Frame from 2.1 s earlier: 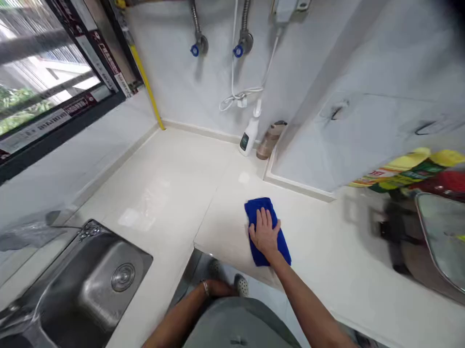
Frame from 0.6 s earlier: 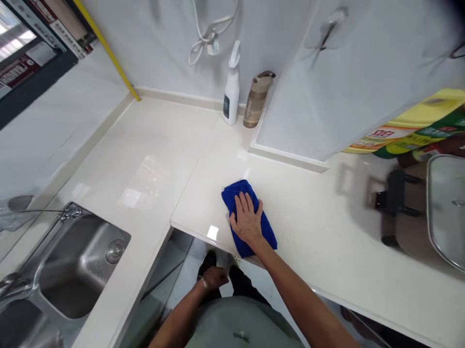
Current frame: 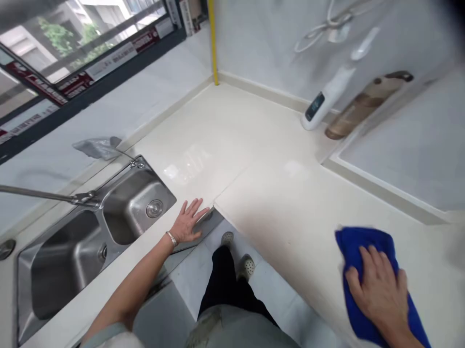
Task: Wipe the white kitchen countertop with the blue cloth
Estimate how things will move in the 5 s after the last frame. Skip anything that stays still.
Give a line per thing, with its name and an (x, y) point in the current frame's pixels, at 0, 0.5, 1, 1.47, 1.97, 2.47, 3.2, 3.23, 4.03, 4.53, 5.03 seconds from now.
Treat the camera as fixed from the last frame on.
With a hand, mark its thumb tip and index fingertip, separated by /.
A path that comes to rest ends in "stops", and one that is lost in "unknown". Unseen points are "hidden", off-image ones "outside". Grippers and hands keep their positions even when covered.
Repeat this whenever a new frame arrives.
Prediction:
blue cloth: (376, 288) (286, 227) (229, 189) (213, 178) (291, 259) (345, 253) (295, 151) (296, 151) (297, 164) (301, 153) (316, 207)
left hand: (202, 230)/(208, 208) (194, 227)/(208, 208) (193, 229)/(205, 207) (193, 230)/(199, 202) (193, 225)/(195, 201) (192, 218)/(195, 198) (190, 216)/(195, 197) (190, 217)/(195, 197) (193, 216)/(196, 196) (193, 215)/(196, 195) (196, 214)/(197, 194)

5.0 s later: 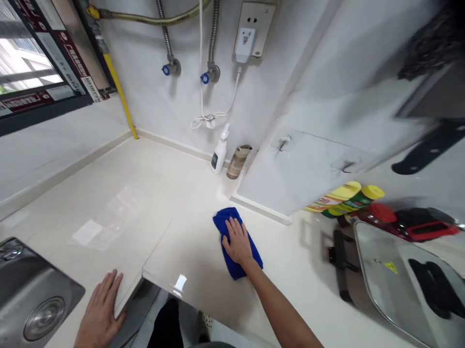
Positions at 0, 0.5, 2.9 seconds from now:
blue cloth: (237, 243) (310, 313) (196, 257)
left hand: (123, 304)/(122, 276) (125, 305)/(123, 276) (153, 283)/(148, 259)
right hand: (227, 238)/(227, 221) (296, 300)/(301, 280) (183, 258)/(186, 237)

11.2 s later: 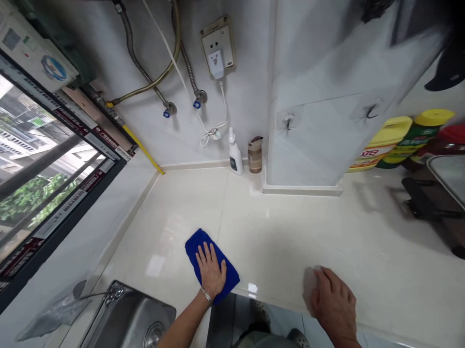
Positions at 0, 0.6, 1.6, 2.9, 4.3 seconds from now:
blue cloth: (211, 266) (259, 219) (284, 267) (373, 234) (356, 252)
left hand: (221, 261)/(212, 244) (271, 222)/(262, 205) (299, 281)/(303, 256) (398, 247)/(399, 223) (376, 262)/(386, 244)
right hand: (318, 288)/(316, 271) (321, 287)/(316, 267) (425, 312)/(415, 297) (432, 306)/(421, 288) (436, 305)/(431, 283)

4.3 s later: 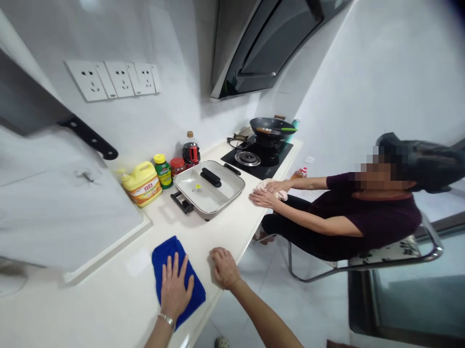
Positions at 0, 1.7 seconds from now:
blue cloth: (177, 280) outside
left hand: (189, 275)/(185, 256) outside
right hand: (217, 270)/(210, 259) (170, 335)/(169, 308)

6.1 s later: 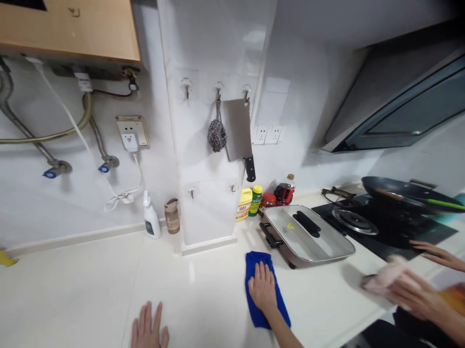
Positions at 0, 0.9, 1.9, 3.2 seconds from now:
blue cloth: (264, 290) (232, 339) (227, 284) outside
left hand: (163, 331)/(161, 307) (163, 334)/(160, 310) (162, 335)/(161, 307) outside/(202, 322)
right hand: (254, 279)/(258, 266) (233, 329)/(226, 312) (224, 267)/(230, 254) (245, 347)/(238, 324)

